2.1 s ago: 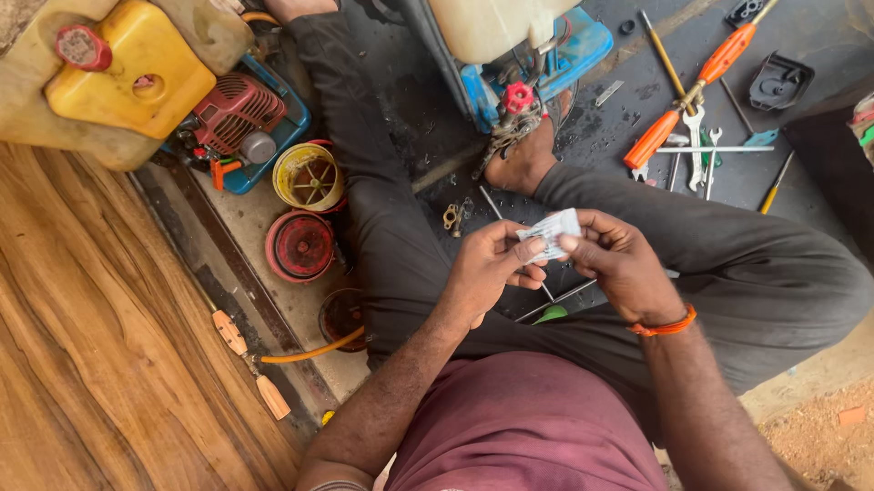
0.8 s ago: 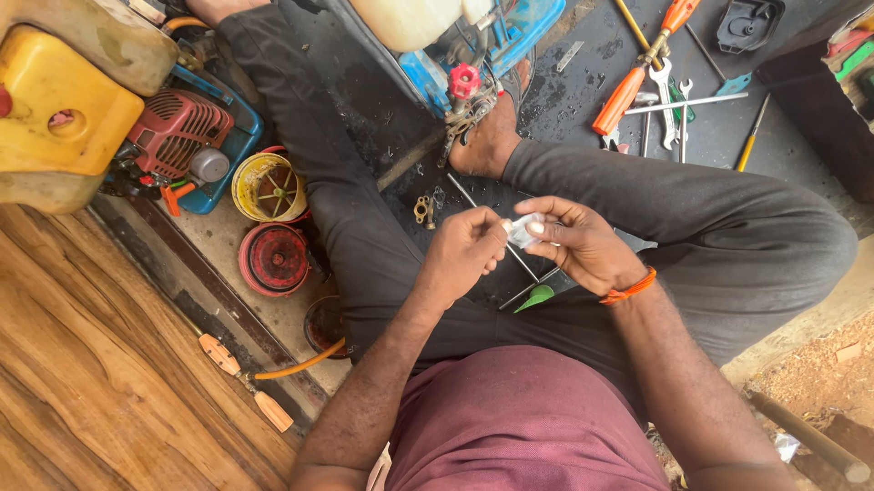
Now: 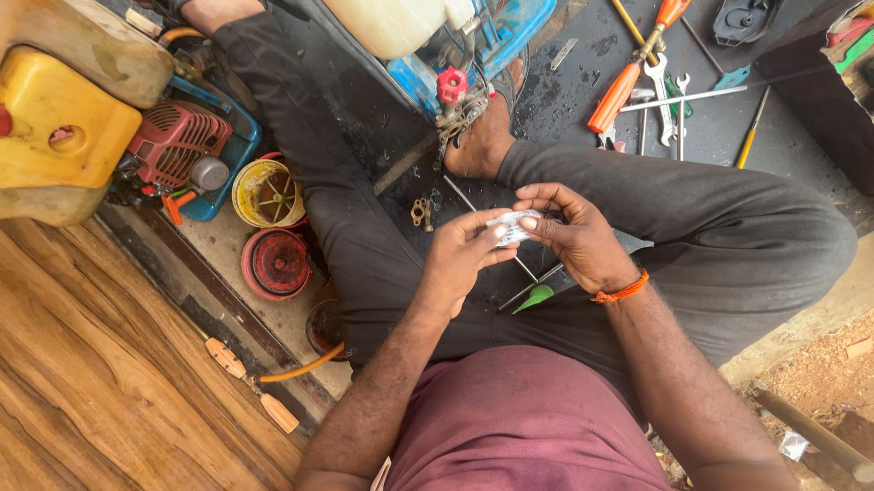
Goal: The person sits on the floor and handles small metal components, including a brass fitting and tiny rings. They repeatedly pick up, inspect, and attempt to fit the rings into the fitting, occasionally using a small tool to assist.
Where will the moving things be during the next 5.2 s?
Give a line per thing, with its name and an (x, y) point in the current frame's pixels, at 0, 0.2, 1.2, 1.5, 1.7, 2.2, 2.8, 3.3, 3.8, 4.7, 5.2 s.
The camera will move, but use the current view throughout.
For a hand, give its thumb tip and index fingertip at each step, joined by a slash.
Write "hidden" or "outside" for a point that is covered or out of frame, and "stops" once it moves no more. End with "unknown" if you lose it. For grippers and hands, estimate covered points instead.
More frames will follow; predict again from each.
small clear plastic packet with white label: (513, 226) (515, 228) (512, 219) (544, 123) outside stops
brass flanged fitting: (421, 213) (421, 213) (421, 213) (421, 213) (421, 213) (421, 213) hidden hidden (447, 208) (470, 223) (463, 227)
small black seal rings: hidden hidden (552, 229) (554, 206) (578, 199) hidden hidden (533, 208) (526, 204) (493, 247) (490, 241)
left hand: (503, 224)/(513, 216) (499, 225)/(507, 220) (503, 224)/(508, 206) (523, 153)/(519, 102) (577, 148)/(572, 101) (411, 192)/(408, 179) (427, 200)/(423, 189) (443, 192)/(412, 170) (431, 200)/(447, 201) (450, 211)/(485, 212) (444, 211)/(482, 206)
right hand: (531, 221)/(523, 197) (534, 214)/(529, 190) (553, 189)/(520, 198) (561, 198)/(539, 177) (579, 191)/(569, 186) outside outside (532, 186)/(514, 193) (532, 207)/(511, 187) (492, 239)/(497, 227) (494, 238)/(495, 224)

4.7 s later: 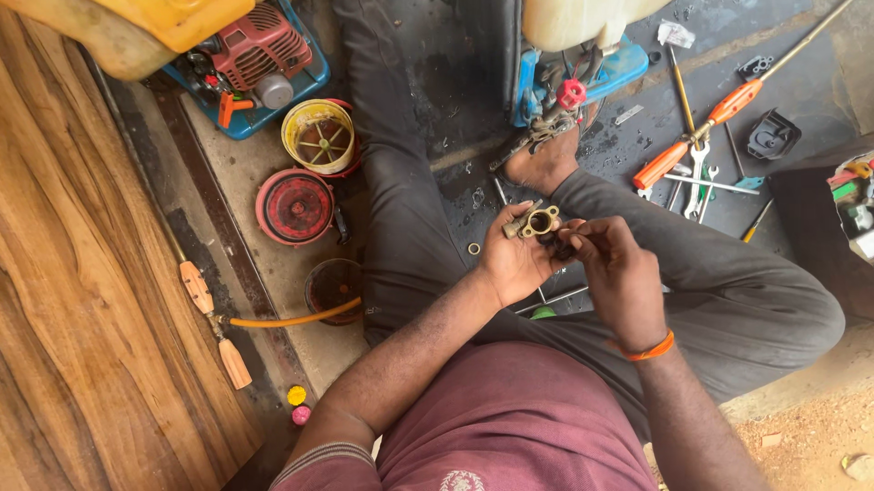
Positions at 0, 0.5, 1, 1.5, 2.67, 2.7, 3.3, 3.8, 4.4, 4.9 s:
brass flanged fitting: (535, 222) (537, 222) (547, 226) (554, 232) (547, 226) (548, 228) (551, 242) (552, 249) (557, 239) (552, 238)
small black seal rings: (561, 250) (562, 243) (568, 247) (572, 254) (579, 246) (583, 246) hidden hidden hidden hidden
left hand: (522, 203)/(559, 216) (525, 200)/(570, 208) (533, 200)/(566, 214) (542, 207)/(568, 221) (535, 200)/(583, 215) (536, 201)/(580, 216) (545, 215)/(562, 229) (547, 219)/(561, 235) (561, 211)/(559, 233) (555, 208)/(562, 228)
right hand: (575, 240)/(585, 231) (566, 242)/(573, 229) (581, 235)/(588, 224) (578, 231)/(584, 214) (583, 256)/(587, 238) (586, 254)/(591, 236) (576, 243)/(578, 237) (574, 244)/(587, 221) (579, 236)/(584, 226) (570, 241)/(571, 233)

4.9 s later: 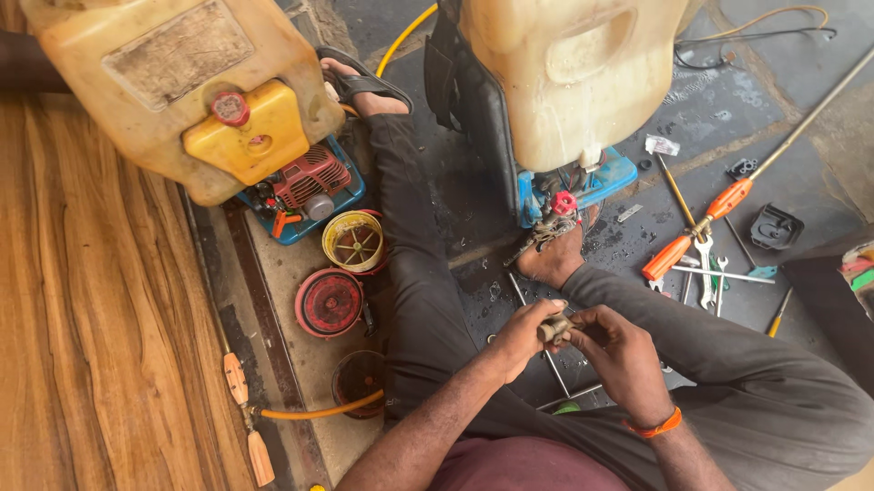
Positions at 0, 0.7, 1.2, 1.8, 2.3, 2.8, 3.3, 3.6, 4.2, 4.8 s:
brass flanged fitting: (554, 329) (540, 319) (543, 316) (555, 320) (539, 305) (474, 297) (478, 307) (485, 321) (552, 336) (550, 341)
small brass ring: (490, 338) (490, 338) (490, 338) (490, 338) hidden hidden hidden (525, 299) (578, 311) (579, 309)
left hand: (554, 300)/(564, 318) (528, 297)/(573, 308) (531, 289)/(550, 302) (552, 292)/(566, 310) (539, 277)/(554, 295) (457, 278)/(482, 284) (459, 281)/(482, 293) (469, 294)/(501, 301) (570, 317)/(571, 316) (563, 304)/(574, 316)
right hand: (569, 332)/(570, 324) (550, 351)/(551, 328) (568, 318)/(570, 302) (570, 322)/(567, 303) (555, 308)/(559, 291) (514, 319)/(515, 305) (492, 329)/(487, 313) (527, 307)/(522, 295) (614, 300)/(611, 301) (588, 333)/(592, 310)

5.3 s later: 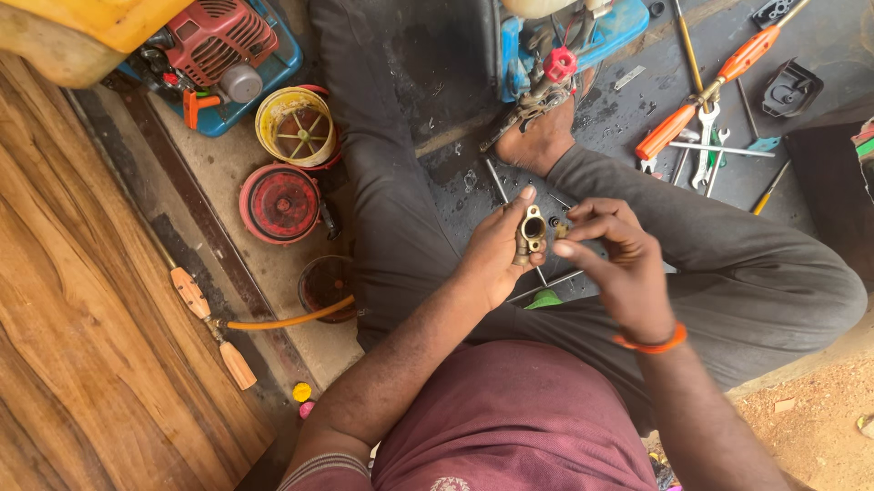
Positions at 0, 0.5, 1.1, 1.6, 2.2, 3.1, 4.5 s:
brass flanged fitting: (531, 232) (532, 236) (542, 238) (547, 249) (490, 212) (479, 221) (557, 244)
left hand: (523, 194)/(528, 217) (527, 205)/(528, 225) (536, 195)/(541, 214) (547, 203)/(556, 221) (480, 176)/(489, 191) (469, 189)/(475, 207) (557, 220)/(564, 207)
right hand: (559, 254)/(567, 245) (535, 264)/(538, 248) (541, 246)/(552, 211) (554, 249)/(544, 209) (522, 224)/(526, 198) (551, 201)/(536, 190) (564, 246)/(549, 202)

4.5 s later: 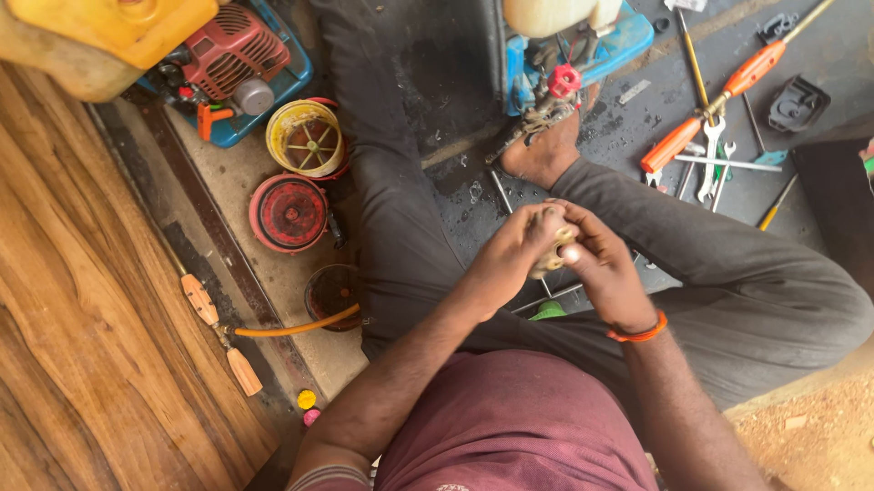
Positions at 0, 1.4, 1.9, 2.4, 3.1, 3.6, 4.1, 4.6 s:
small clear plastic packet of parts: hidden hidden hidden hidden outside outside (719, 229) (626, 222)
brass flanged fitting: (557, 248) (500, 226) (496, 231) (509, 238) stops
left hand: (558, 224)/(565, 211) (505, 218)/(505, 219) (497, 224)/(490, 216) (463, 187)/(461, 174) (415, 166)/(356, 129) (419, 168)/(361, 141) (709, 249)/(712, 214) (617, 214)/(610, 223)
right hand: (564, 250)/(550, 206) (501, 237)/(501, 224) (501, 245)/(503, 226) (760, 287)/(855, 250) outside outside (737, 245)/(745, 231) (649, 206)/(643, 231)

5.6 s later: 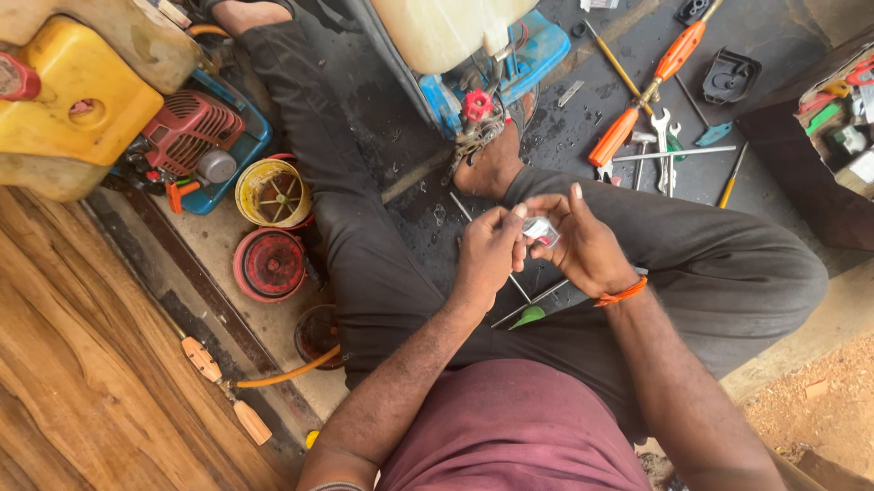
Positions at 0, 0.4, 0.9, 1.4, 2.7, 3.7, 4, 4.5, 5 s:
small clear plastic packet of parts: (539, 230) (540, 224) (542, 230) (532, 225) outside outside outside hidden hidden
small round metal piece with black seal: (530, 240) (530, 240) (530, 240) (530, 240) (530, 240) hidden hidden (561, 230) (559, 243)
left hand: (523, 211)/(522, 237) (523, 223)/(521, 228) (521, 224)/(519, 217) (508, 206)/(515, 197) (443, 226)/(443, 224) (521, 246)/(516, 247) (506, 239)/(516, 225) (555, 241)/(563, 217) (547, 256)/(552, 238)
right hand: (567, 193)/(535, 212) (556, 210)/(535, 198) (561, 206)/(537, 210) (555, 215)/(547, 222) outside (785, 138)/(795, 129) outside (651, 266)/(669, 229) (566, 258)/(574, 236)

